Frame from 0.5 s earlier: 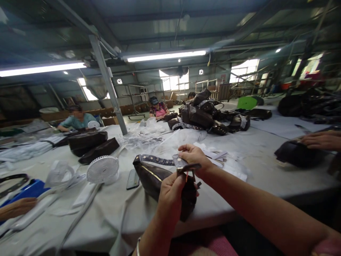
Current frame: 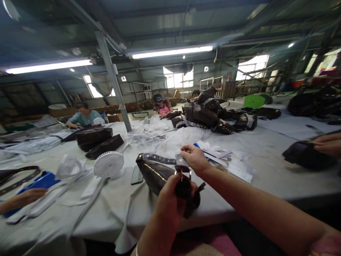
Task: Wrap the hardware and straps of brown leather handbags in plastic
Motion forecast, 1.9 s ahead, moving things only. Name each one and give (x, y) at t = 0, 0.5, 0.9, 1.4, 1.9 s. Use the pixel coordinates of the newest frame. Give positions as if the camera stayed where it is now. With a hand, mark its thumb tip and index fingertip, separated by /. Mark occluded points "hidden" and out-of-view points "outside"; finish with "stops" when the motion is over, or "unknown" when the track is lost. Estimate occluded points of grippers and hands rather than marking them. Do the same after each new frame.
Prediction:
brown leather handbag with studded strap: (161, 179) (166, 179) (167, 180) (171, 183) (175, 185)
left hand: (180, 171)/(189, 184) (195, 187)/(197, 194) (200, 211)/(203, 199) (208, 252)/(210, 224) (177, 183)/(176, 176)
right hand: (180, 153)/(180, 150) (178, 154)/(177, 151) (184, 146)/(183, 143) (190, 172)/(187, 168) (189, 199)/(187, 203)

